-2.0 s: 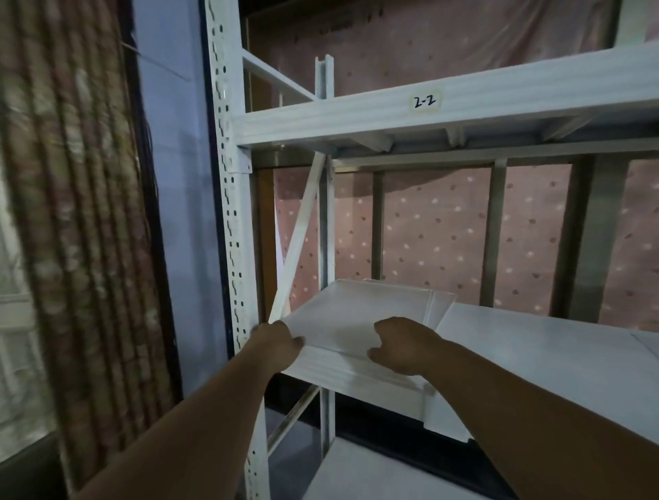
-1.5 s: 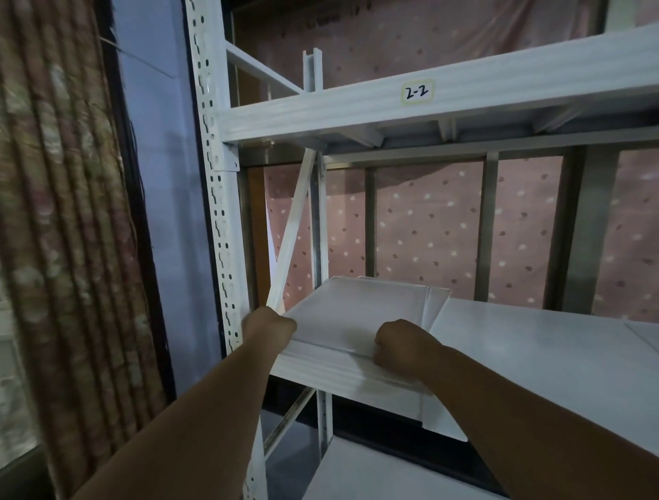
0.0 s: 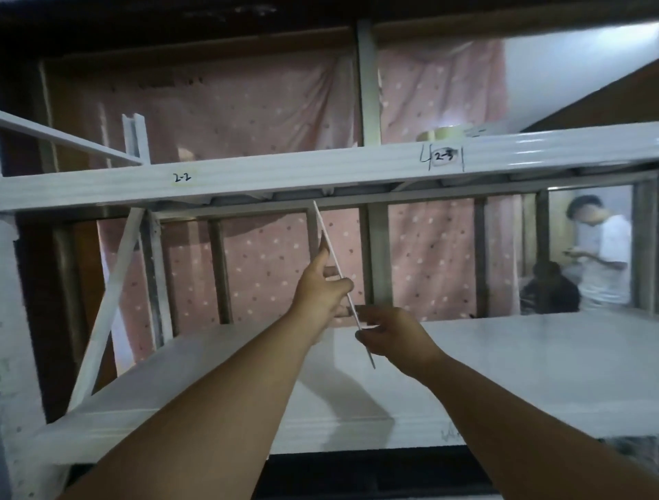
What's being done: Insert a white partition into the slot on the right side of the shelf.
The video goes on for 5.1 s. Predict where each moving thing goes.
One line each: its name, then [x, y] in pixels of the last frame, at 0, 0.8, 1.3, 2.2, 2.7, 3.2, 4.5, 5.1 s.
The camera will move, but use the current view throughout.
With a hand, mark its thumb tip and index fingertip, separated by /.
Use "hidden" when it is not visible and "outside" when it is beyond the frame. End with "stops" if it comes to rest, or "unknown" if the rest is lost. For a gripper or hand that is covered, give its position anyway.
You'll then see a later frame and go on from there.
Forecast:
white translucent partition panel: [344, 286] [568, 271] outside [644, 270] [636, 271] [629, 271] [605, 277] [606, 276]
left hand: [350, 285]/[329, 241] [635, 278]/[588, 222] outside outside outside outside outside [653, 345]/[596, 301]
right hand: [357, 335]/[355, 311] [649, 339]/[628, 321] outside outside outside outside outside outside

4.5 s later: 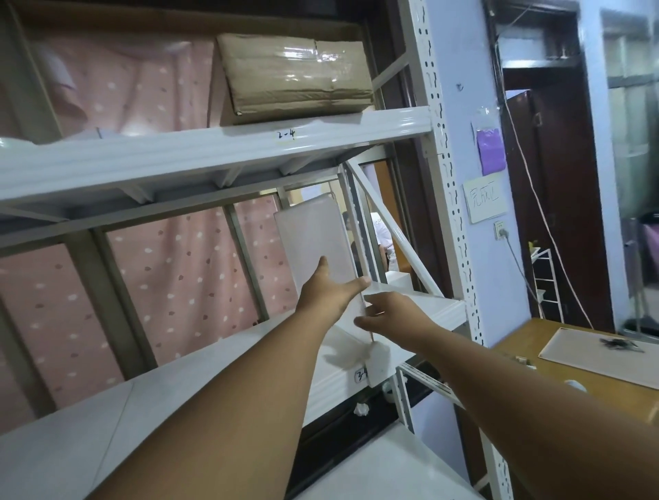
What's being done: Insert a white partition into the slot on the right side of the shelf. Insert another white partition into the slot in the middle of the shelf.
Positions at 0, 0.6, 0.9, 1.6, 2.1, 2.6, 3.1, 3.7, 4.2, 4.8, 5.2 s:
white translucent partition panel: [322, 263] [294, 275] stops
white translucent partition panel: hidden hidden hidden outside outside outside outside outside outside outside [10, 389]
left hand: [370, 271]/[320, 251] [270, 347]/[249, 309] [194, 375]/[169, 325] outside outside outside outside outside outside [47, 317]/[15, 269] [62, 319]/[35, 269]
right hand: [356, 321]/[367, 311] [346, 336]/[376, 303] [285, 346]/[321, 301] outside outside outside outside outside outside [98, 422]/[96, 416] [103, 430]/[97, 430]

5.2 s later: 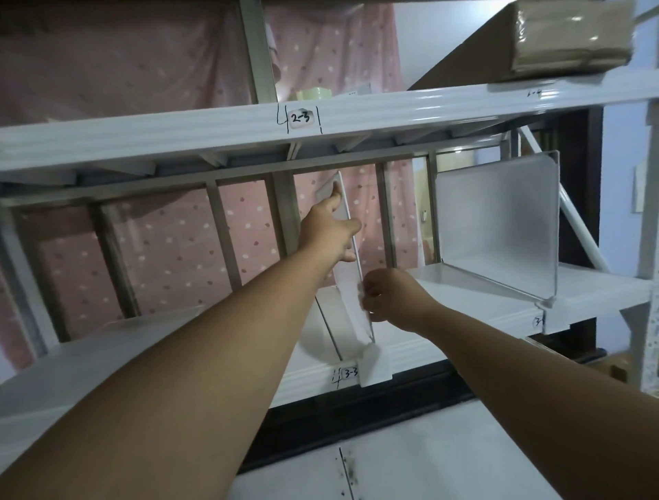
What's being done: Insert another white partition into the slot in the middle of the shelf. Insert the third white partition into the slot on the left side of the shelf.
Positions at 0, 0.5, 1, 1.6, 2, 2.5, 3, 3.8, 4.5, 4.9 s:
white translucent partition panel: [348, 258] [347, 259] [345, 260] [351, 258] [348, 259] [348, 263] [347, 264] [330, 255] stops
left hand: [353, 223]/[331, 186] [352, 226]/[331, 190] [349, 229]/[330, 193] [369, 227]/[356, 200] [360, 229]/[346, 200] [362, 240]/[352, 219] [362, 243]/[342, 202] [259, 309]/[245, 278] [40, 396]/[7, 375] outside
right hand: [369, 304]/[367, 302] [368, 303]/[369, 303] [369, 309]/[372, 313] [373, 306]/[377, 310] [370, 306]/[374, 311] [373, 317]/[379, 321] [369, 315]/[375, 322] [306, 332]/[330, 318] [105, 373]/[163, 335] [56, 401]/[106, 373]

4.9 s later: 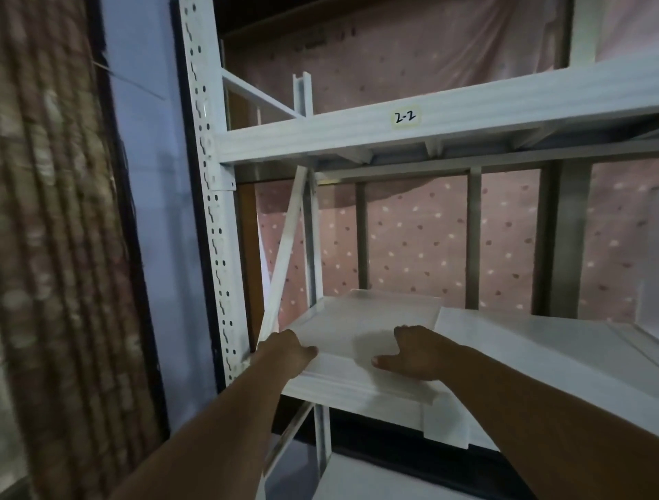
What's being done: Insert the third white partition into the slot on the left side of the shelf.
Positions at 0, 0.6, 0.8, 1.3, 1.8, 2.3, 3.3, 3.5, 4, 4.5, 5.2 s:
white translucent partition panel: [366, 328] [369, 323] [367, 312] [411, 280] [442, 282] [441, 279] [454, 286] stops
left hand: [317, 345]/[296, 341] [313, 324]/[298, 330] [317, 314]/[300, 308] [411, 266]/[407, 236] [442, 254]/[437, 217] [450, 251]/[438, 212] [450, 267]/[458, 236] [450, 268]/[457, 239] [457, 308]/[454, 306] [444, 394]/[418, 355] [429, 467]/[422, 465]
right hand: [371, 356]/[395, 343] [373, 356]/[391, 353] [382, 350]/[399, 351] [426, 339]/[424, 319] [443, 340]/[440, 318] [450, 337]/[442, 314] [453, 354]/[462, 361] [452, 352]/[458, 361] [448, 347]/[459, 357] [478, 421]/[482, 395] [467, 421]/[470, 408]

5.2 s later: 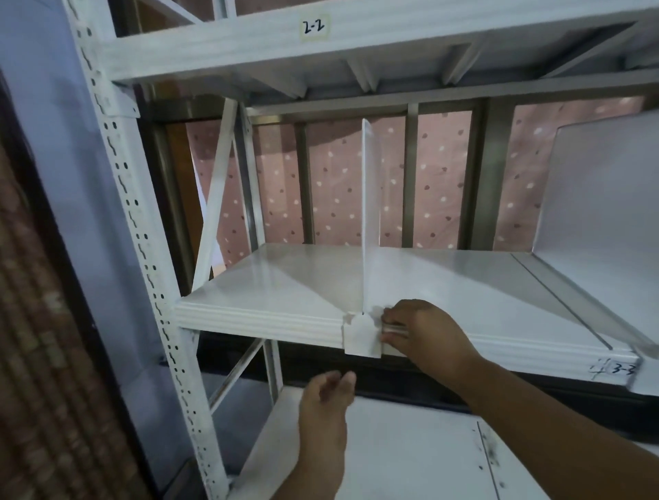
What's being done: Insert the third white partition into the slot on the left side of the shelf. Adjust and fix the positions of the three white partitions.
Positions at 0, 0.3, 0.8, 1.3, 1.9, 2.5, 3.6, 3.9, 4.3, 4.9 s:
white translucent partition panel: [608, 222] [608, 222] [608, 222] [608, 222] [608, 222] [621, 212] [608, 214] [601, 214] [590, 214] [580, 213]
white translucent partition panel: [371, 211] [370, 212] [367, 210] [369, 212] [385, 213] stops
left hand: [349, 376]/[343, 376] [371, 350]/[378, 341] [362, 349]/[372, 343] [368, 349]/[381, 344] [630, 443]/[604, 430] outside [651, 385]/[653, 380] [645, 383]/[649, 379] [630, 382]/[634, 380] [629, 378]/[626, 371]
right hand: [380, 335]/[384, 325] [382, 334]/[383, 327] [372, 335]/[390, 329] [383, 341]/[384, 317] [644, 404]/[640, 373] outside outside outside [644, 366]/outside [637, 366]/outside

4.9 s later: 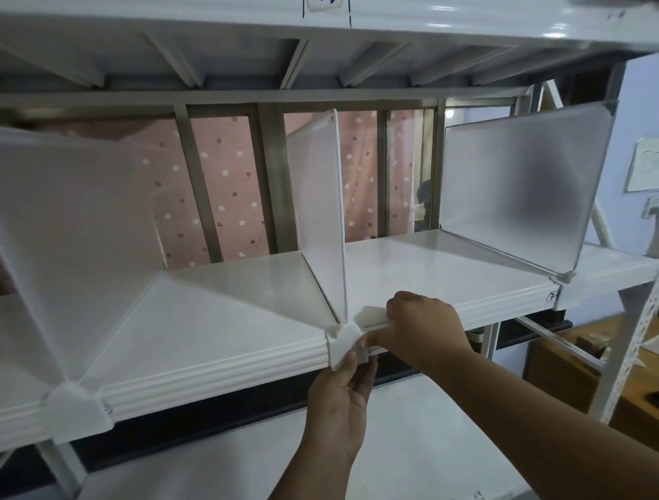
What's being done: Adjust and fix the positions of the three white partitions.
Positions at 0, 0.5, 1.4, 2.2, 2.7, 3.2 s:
left hand: [358, 353]/[362, 344] [417, 367]/[411, 362] [569, 295]/[570, 310] [561, 295]/[565, 299] [558, 294]/[563, 299] [545, 305]/[526, 314]
right hand: [360, 341]/[398, 328] [429, 324]/[443, 287] [579, 290]/[577, 268] [565, 292]/[561, 271] [562, 294]/[561, 270] [559, 303]/[570, 268]

